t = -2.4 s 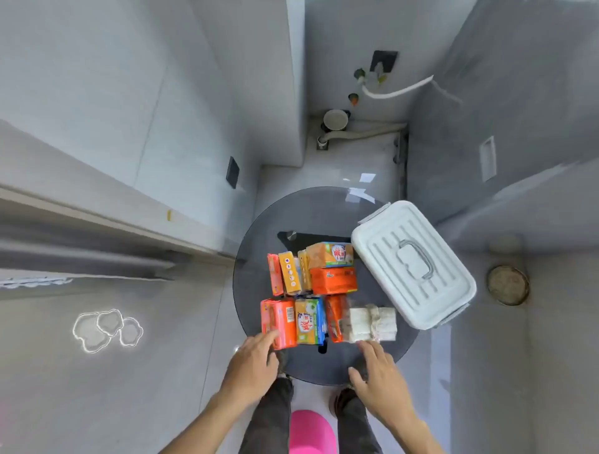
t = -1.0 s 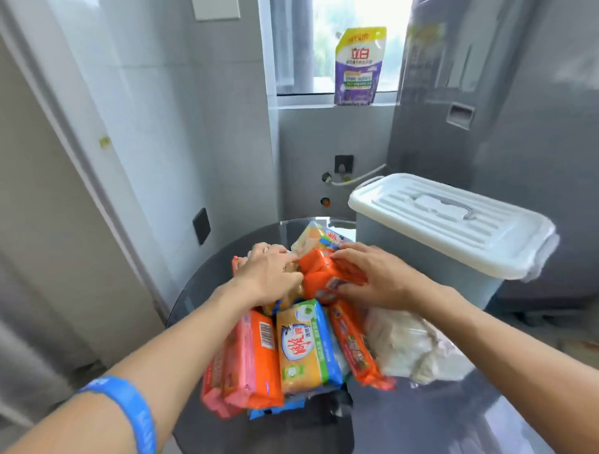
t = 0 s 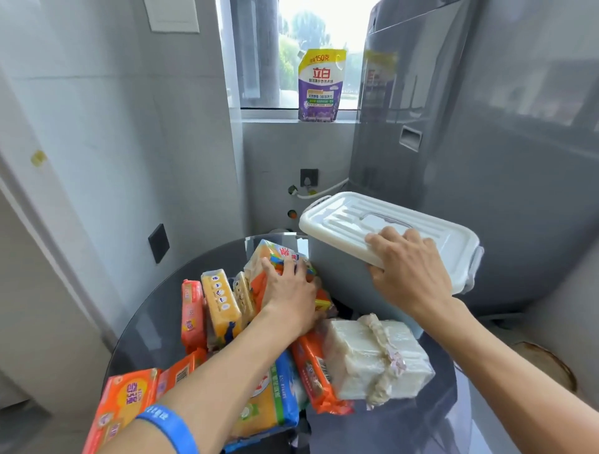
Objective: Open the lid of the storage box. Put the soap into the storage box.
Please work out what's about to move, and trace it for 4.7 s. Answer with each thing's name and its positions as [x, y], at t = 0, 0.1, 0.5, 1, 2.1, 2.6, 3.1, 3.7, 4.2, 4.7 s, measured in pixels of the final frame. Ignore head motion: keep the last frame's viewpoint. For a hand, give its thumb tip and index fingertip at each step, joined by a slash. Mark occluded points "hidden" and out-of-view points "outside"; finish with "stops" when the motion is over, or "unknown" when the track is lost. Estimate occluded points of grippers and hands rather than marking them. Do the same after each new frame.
white box lid with handle: [388, 234] [387, 235] [393, 239] [392, 239] [387, 238] [395, 234] [444, 223] [533, 199] [476, 233] [381, 281]
light blue storage box: [360, 281] [360, 281] [360, 281] [360, 281] [360, 281] [360, 281] [360, 281] [421, 238] [352, 116] [418, 175]
left hand: [323, 301]/[315, 273] [320, 303]/[310, 275] [299, 215]/[298, 220] [307, 206]/[301, 222] [376, 231]/[378, 220] [337, 213]/[318, 208] [388, 221]/[350, 180] [337, 275]/[359, 274] [303, 193]/[314, 185] [343, 233]/[363, 228]
right hand: [375, 260]/[372, 244] [376, 263]/[371, 247] [383, 268]/[376, 253] [386, 270]/[378, 253] [490, 278]/[483, 293] [452, 248]/[459, 253] [507, 257]/[510, 253] [566, 253]/[571, 241] [506, 279]/[516, 264] [433, 295]/[434, 291]

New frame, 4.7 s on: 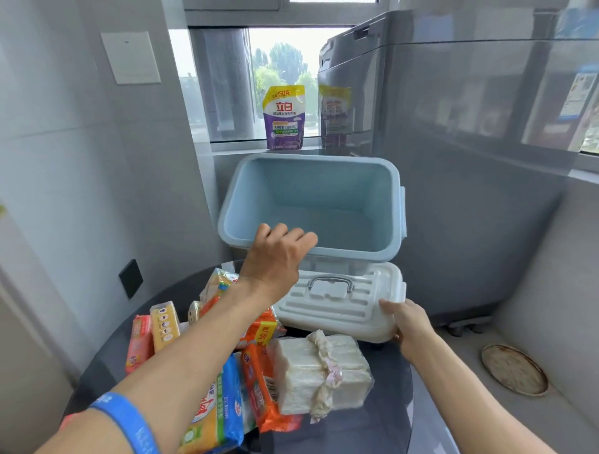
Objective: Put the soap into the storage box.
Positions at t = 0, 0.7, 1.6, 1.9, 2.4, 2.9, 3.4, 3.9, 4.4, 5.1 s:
white box lid with handle: [332, 298] [332, 330] stops
light blue storage box: [314, 208] [352, 271] [338, 252] [332, 259] [315, 261] [315, 261] [315, 261] [315, 261] [315, 261] [346, 261]
orange soap multipack: [255, 328] [255, 328] [255, 328] [255, 328] [255, 328] [240, 323] [217, 264] [230, 280] [212, 236] [306, 251]
tied white soap bundle: [321, 374] [321, 374] [321, 374] [321, 374] [321, 374] [318, 375] [309, 325] [372, 286] [366, 218] [361, 265]
left hand: [284, 257]/[300, 252] [330, 281]/[331, 275] [290, 274]/[288, 272] [284, 287]/[285, 286] [259, 280]/[255, 255] [257, 339]/[241, 315] [253, 285]/[242, 256] [250, 296]/[233, 272] [236, 241]/[219, 235] [318, 261]/[291, 245]
right hand: [380, 307]/[383, 303] [450, 257]/[452, 249] [341, 287]/[354, 281] [337, 299]/[350, 293] [284, 317]/[282, 282] [312, 417]/[284, 337] [301, 345]/[293, 282] [363, 275]/[349, 256] [352, 196]/[353, 208] [351, 235]/[362, 252]

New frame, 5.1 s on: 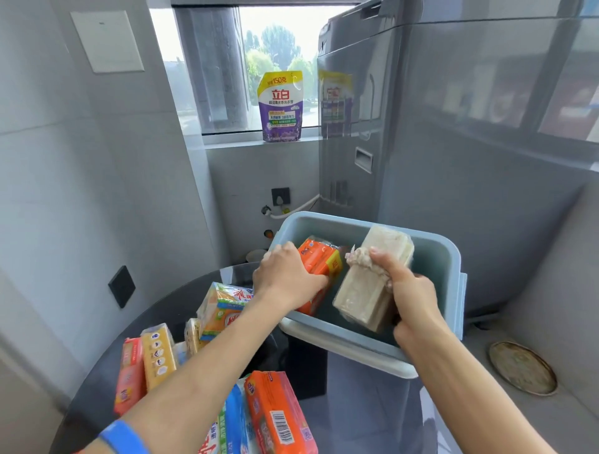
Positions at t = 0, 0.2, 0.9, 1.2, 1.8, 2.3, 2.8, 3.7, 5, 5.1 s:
light blue storage box: [365, 286] [362, 282] [364, 281] [369, 279] [348, 284] [344, 295] [346, 300] [348, 299] [363, 307] [360, 308]
orange soap multipack: [316, 270] [326, 262] [331, 281] [304, 293] stops
tied white soap bundle: [374, 277] [373, 279] [378, 277] [378, 280] [350, 285] [339, 288] [338, 294] [340, 299] [388, 298] [388, 298]
left hand: [328, 275]/[296, 256] [333, 277]/[303, 251] [317, 290]/[312, 257] [339, 281]/[321, 270] [301, 307]/[294, 313] [303, 315]/[293, 313] [304, 330]/[297, 325] [300, 339]/[297, 336] [226, 326]/[218, 290] [238, 326]/[223, 300]
right hand: [367, 250]/[376, 265] [368, 252]/[379, 267] [372, 249]/[383, 262] [371, 253]/[388, 263] [331, 281]/[363, 271] [330, 301]/[327, 295] [332, 313]/[330, 297] [339, 322]/[333, 276] [285, 291]/[296, 306] [287, 298]/[294, 311]

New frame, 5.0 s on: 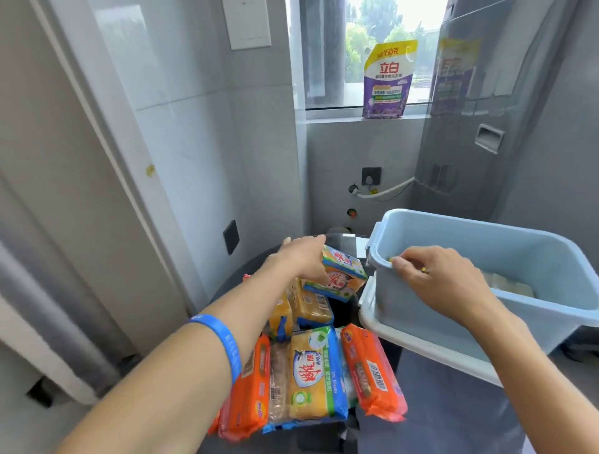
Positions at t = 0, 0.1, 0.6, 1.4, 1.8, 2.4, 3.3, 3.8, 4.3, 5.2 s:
light blue storage box: [482, 286] [479, 286] [483, 284] [467, 290] [477, 287] [474, 289] [474, 295] stops
yellow-blue soap multipack: [337, 272] [336, 275] [317, 215] [533, 232] [452, 273] [444, 278] [449, 277] stops
yellow-blue wrapped soap bar: [280, 318] [280, 318] [280, 318] [280, 318] [280, 318] [280, 318] [276, 302] [259, 271] [311, 262] [444, 245]
yellow-blue wrapped soap bar: [315, 373] [315, 373] [315, 373] [315, 373] [315, 373] [315, 373] [307, 361] [328, 335] [375, 315] [496, 255]
left hand: [326, 282]/[320, 250] [337, 283]/[323, 259] [321, 210]/[305, 220] [402, 285]/[395, 278] [395, 302]/[395, 300] [398, 286]/[397, 285] [291, 287]/[267, 267] [251, 266]/[264, 261] [327, 287]/[309, 229] [427, 258]/[448, 225]
right hand: [395, 257]/[402, 274] [397, 263]/[400, 278] [407, 255]/[403, 249] [544, 217]/[538, 222] [430, 265]/[477, 256] [455, 291]/[453, 290] [283, 369]/[315, 339] [316, 341]/[318, 323] [367, 315]/[374, 277] [499, 277]/[488, 235]

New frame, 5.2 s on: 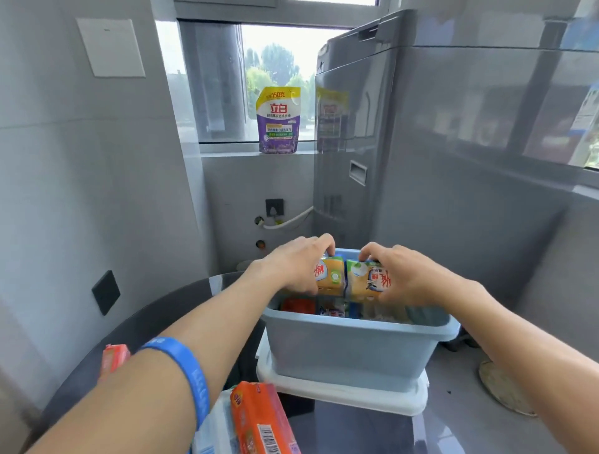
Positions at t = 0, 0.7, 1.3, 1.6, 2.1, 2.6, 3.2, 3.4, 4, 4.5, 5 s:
yellow-blue wrapped soap bar: [326, 276] [329, 299] [330, 297] [321, 289] stops
yellow-blue wrapped soap bar: [371, 280] [375, 301] [373, 302] stops
yellow-blue wrapped soap bar: [184, 357] [184, 357] [184, 357] [184, 357] [182, 361] [185, 347] [230, 340] [245, 364] [236, 381] [227, 395] [399, 292]
small orange wrapped soap bar: [114, 360] [114, 360] [114, 360] [114, 360] [107, 421] [109, 391] [122, 377] [130, 374] [98, 381] [116, 337] [324, 293]
left hand: [314, 291]/[329, 256] [329, 311]/[340, 286] [321, 291]/[337, 288] [215, 292]/[232, 281] [132, 362]/[125, 335] [135, 368]/[113, 363] [124, 354]/[128, 362] [124, 354]/[120, 365] [122, 376]/[100, 380] [132, 327]/[149, 315] [327, 283]/[323, 273]
right hand: [374, 300]/[361, 262] [380, 311]/[365, 292] [374, 304]/[371, 300] [330, 257]/[325, 260] [176, 367]/[188, 333] [176, 359]/[200, 334] [235, 331]/[209, 347] [239, 371]/[228, 368] [219, 399]/[219, 384] [225, 364]/[219, 361] [381, 282]/[387, 269]

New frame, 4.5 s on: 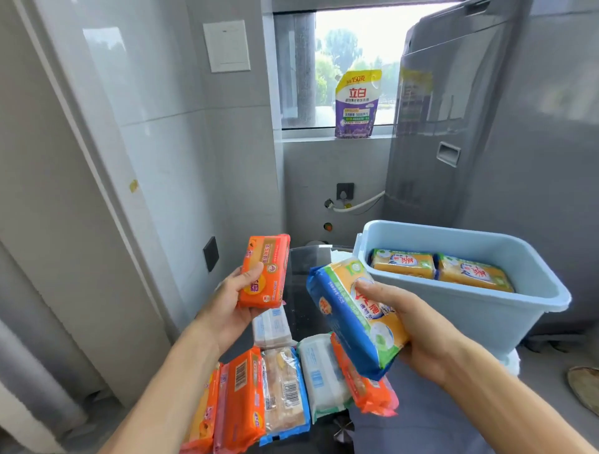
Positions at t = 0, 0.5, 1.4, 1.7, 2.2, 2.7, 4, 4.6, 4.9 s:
yellow-blue wrapped soap bar: [358, 316] [507, 261] [471, 283] [469, 282] hidden hidden hidden [480, 285] [480, 285]
small orange wrapped soap bar: [265, 271] [424, 257] [431, 281] [428, 280] hidden hidden hidden hidden hidden
orange-yellow wrapped soap bar: [203, 412] [203, 412] [203, 412] [203, 412] [203, 412] [203, 412] [208, 364] [241, 310] [315, 284]
large orange-pink wrapped soap bar: [240, 400] [240, 400] [240, 400] [240, 400] [240, 400] [240, 400] [229, 410] [316, 330] [378, 305]
left hand: [270, 267]/[274, 263] [423, 251]/[418, 244] [417, 276]/[421, 265] [406, 272]/[421, 271] [364, 261]/[369, 251] [232, 359]/[210, 338] [235, 350]/[216, 338] [262, 292]/[266, 286] [326, 282]/[316, 245]
right hand: [359, 292]/[349, 293] [482, 253]/[488, 242] [471, 282]/[462, 274] [468, 285]/[451, 279] [397, 280]/[388, 276] [272, 324]/[274, 301] [243, 418]/[218, 398] [306, 305]/[304, 320] [366, 294]/[350, 287]

